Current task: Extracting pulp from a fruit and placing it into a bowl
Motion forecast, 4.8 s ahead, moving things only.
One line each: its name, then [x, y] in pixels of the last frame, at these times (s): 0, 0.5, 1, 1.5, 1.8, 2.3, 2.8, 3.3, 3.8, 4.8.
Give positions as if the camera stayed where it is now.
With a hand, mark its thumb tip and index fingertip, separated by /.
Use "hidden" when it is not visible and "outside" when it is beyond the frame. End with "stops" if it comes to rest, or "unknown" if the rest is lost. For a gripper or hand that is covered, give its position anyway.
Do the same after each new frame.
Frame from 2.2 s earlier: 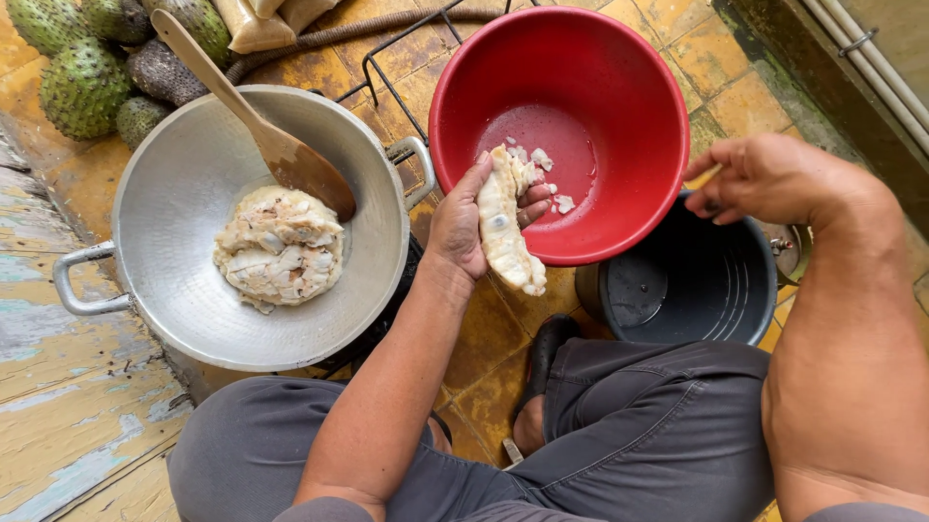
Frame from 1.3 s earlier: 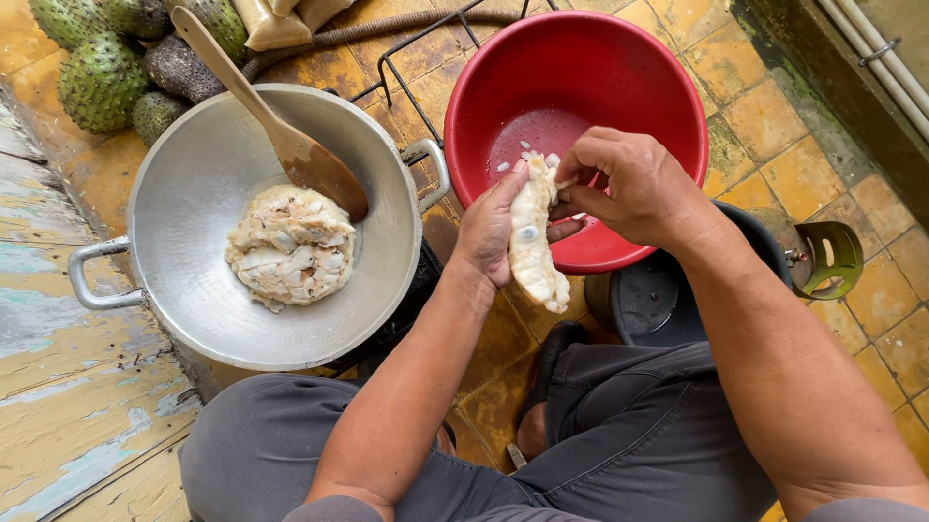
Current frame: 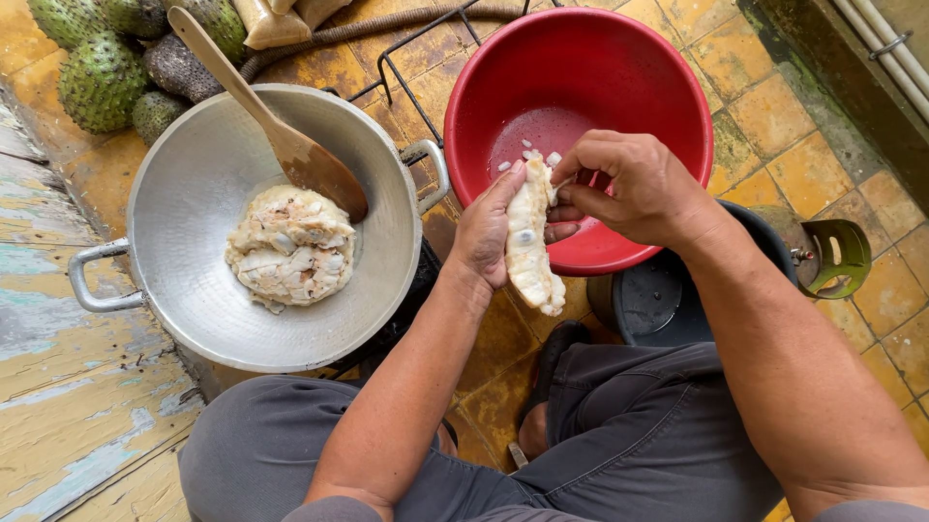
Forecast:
right hand: [564, 188]/[564, 181] [587, 180]/[581, 174] [593, 158]/[592, 155] [555, 197]/[562, 179] [566, 195]/[577, 187] [588, 180]/[587, 177] [584, 166]/[593, 161] [548, 201]/[545, 185] [567, 200]/[564, 188] [581, 169]/[580, 166]

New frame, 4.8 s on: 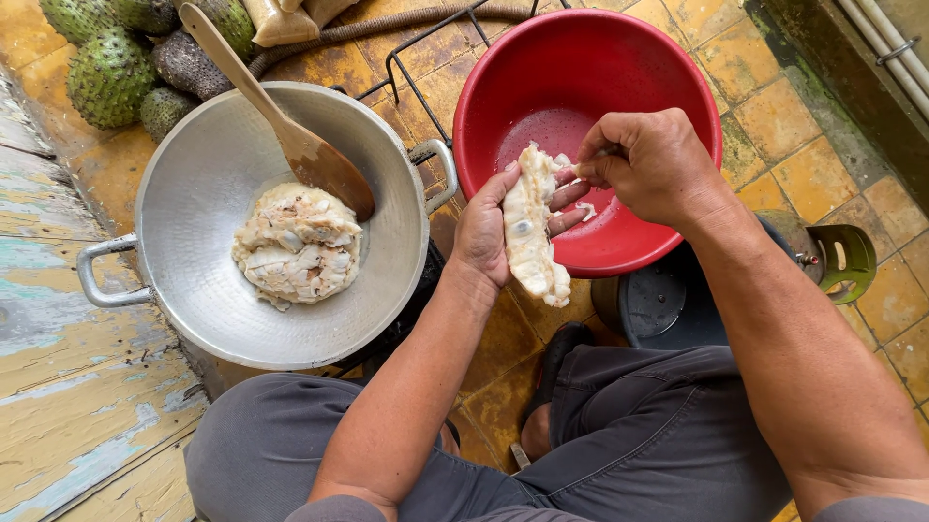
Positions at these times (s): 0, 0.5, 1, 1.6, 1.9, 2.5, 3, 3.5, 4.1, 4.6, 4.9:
long white piece of soursop pulp: [530, 226] [524, 220] [519, 216] [519, 206] [532, 209] [541, 221] [540, 222] [536, 220] [543, 236] [539, 231] [539, 229]
left hand: [514, 165]/[552, 163] [502, 158]/[541, 156] [489, 156]/[521, 164] [509, 181]/[535, 164] [527, 181]/[556, 170] [541, 187]/[569, 167] [542, 187]/[563, 168] [537, 184]/[550, 167] [551, 198]/[561, 173] [544, 199]/[564, 174] [544, 193]/[562, 171]
right hand: [588, 168]/[587, 165] [592, 160]/[592, 161] [593, 160]/[600, 154] [771, 247]/[760, 238] [720, 200]/[714, 190] [594, 164]/[582, 157] [596, 180]/[591, 162] [611, 167]/[608, 147] [568, 178]/[566, 161] [604, 140]/[600, 141] [598, 168]/[597, 149]

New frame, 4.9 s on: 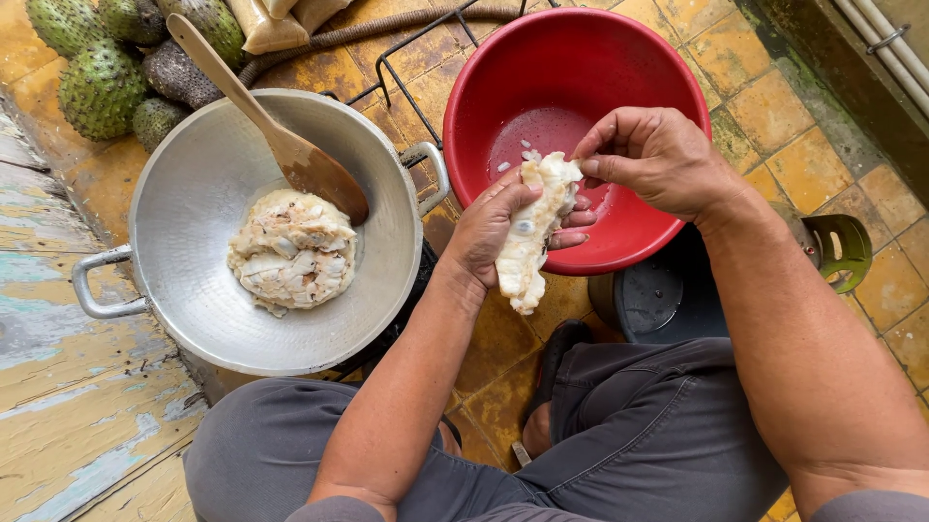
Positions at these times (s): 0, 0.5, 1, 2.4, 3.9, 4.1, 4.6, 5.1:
left hand: [534, 194]/[552, 171] [530, 192]/[551, 172] [533, 194]/[545, 176] [542, 195]/[556, 186] [541, 196]/[554, 190] [536, 193]/[556, 189] [539, 192]/[556, 185] [538, 200]/[551, 192]
right hand: [588, 167]/[587, 148] [607, 150]/[594, 147] [577, 189]/[568, 179] [572, 198]/[563, 193] [580, 187]/[573, 170] [596, 163]/[606, 150] [567, 188]/[553, 177] [583, 180]/[579, 175]

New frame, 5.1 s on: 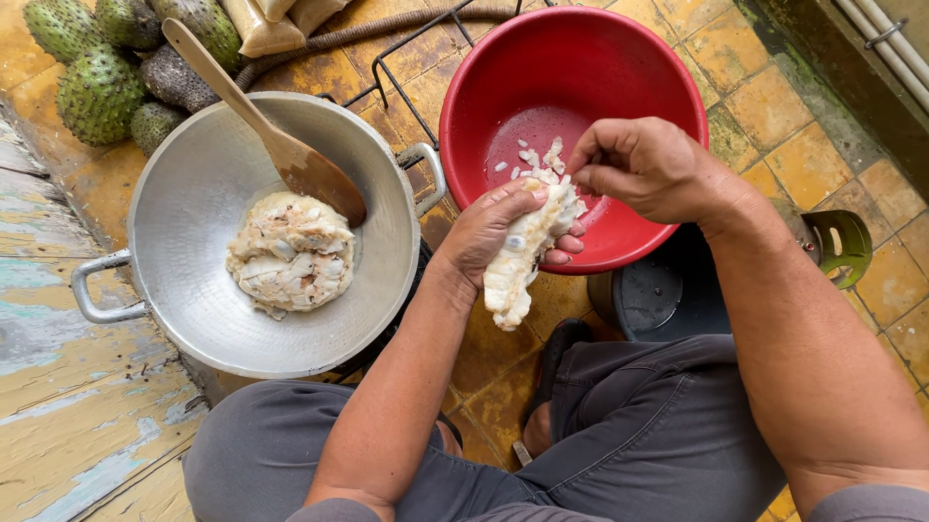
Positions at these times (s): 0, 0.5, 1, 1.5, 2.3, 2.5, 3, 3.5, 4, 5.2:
long white piece of soursop pulp: [524, 246] [524, 242] [525, 244] [519, 240] [520, 230] [523, 223] [516, 217] [528, 214] [533, 218] [525, 207]
left hand: [537, 200]/[550, 192] [531, 199]/[558, 193] [539, 199]/[547, 189] [529, 193]/[546, 183] [517, 180]/[541, 172] [518, 182]/[523, 173] [502, 169]/[523, 169] [523, 184]/[545, 172] [535, 189]/[550, 178] [521, 177]/[536, 165]
right hand: [582, 180]/[578, 176] [592, 173]/[580, 163] [578, 207]/[574, 198] [574, 187]/[578, 170] [594, 159]/[581, 155] [590, 161]/[586, 154] [602, 159]/[598, 163] [731, 229]/[716, 225] [585, 194]/[575, 172] [590, 168]/[590, 154]

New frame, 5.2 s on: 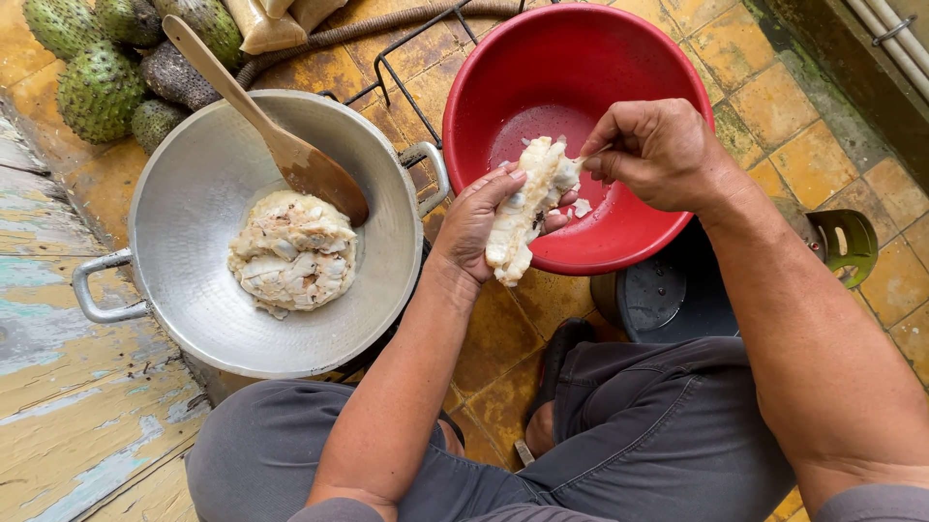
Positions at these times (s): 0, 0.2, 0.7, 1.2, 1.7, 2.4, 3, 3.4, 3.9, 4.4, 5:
long white piece of soursop pulp: [525, 206] [525, 204] [522, 201] [507, 195] [509, 198] [514, 198] [533, 209] [527, 207] [528, 204] [536, 184] [533, 174]
left hand: [522, 176]/[537, 164] [517, 177]/[539, 161] [511, 173]/[536, 157] [497, 165]/[509, 152] [502, 165]/[513, 154] [506, 167]/[521, 152] [534, 179]/[546, 169] [529, 174]/[540, 161] [524, 174]/[535, 163] [535, 147]/[543, 144] [532, 141]/[534, 139]
right hand: [591, 167]/[591, 152] [602, 161]/[600, 154] [596, 155]/[597, 152] [591, 171]/[590, 162] [612, 165]/[600, 163] [750, 225]/[733, 227] [593, 190]/[587, 167] [575, 198]/[580, 183] [581, 189]/[584, 180] [591, 163]/[596, 162] [591, 148]/[591, 156]

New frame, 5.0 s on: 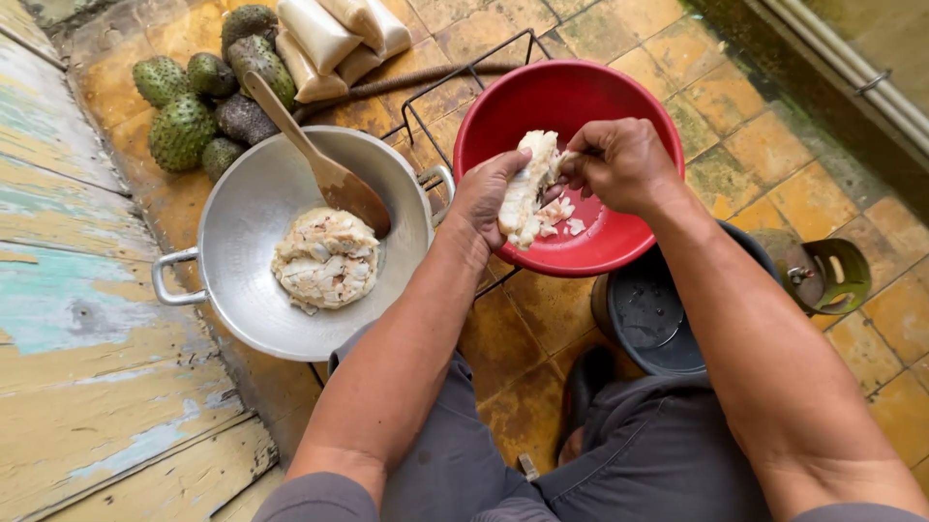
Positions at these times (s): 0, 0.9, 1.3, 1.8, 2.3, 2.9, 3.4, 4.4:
long white piece of soursop pulp: [527, 187] [528, 185] [522, 179] [524, 179] [524, 178] [513, 173] stops
left hand: [523, 157]/[527, 157] [520, 152]/[526, 148] [515, 148]/[520, 147] [519, 147]/[521, 143] [516, 143]/[519, 142] [503, 137]/[507, 134] [501, 138]/[504, 134] [505, 142]/[517, 130]
right hand: [569, 159]/[568, 165] [560, 152]/[572, 149] [593, 135]/[593, 131] [559, 152]/[561, 146] [576, 144]/[570, 143] [595, 146]/[582, 139] [573, 171]/[563, 174] [715, 269]/[718, 244]

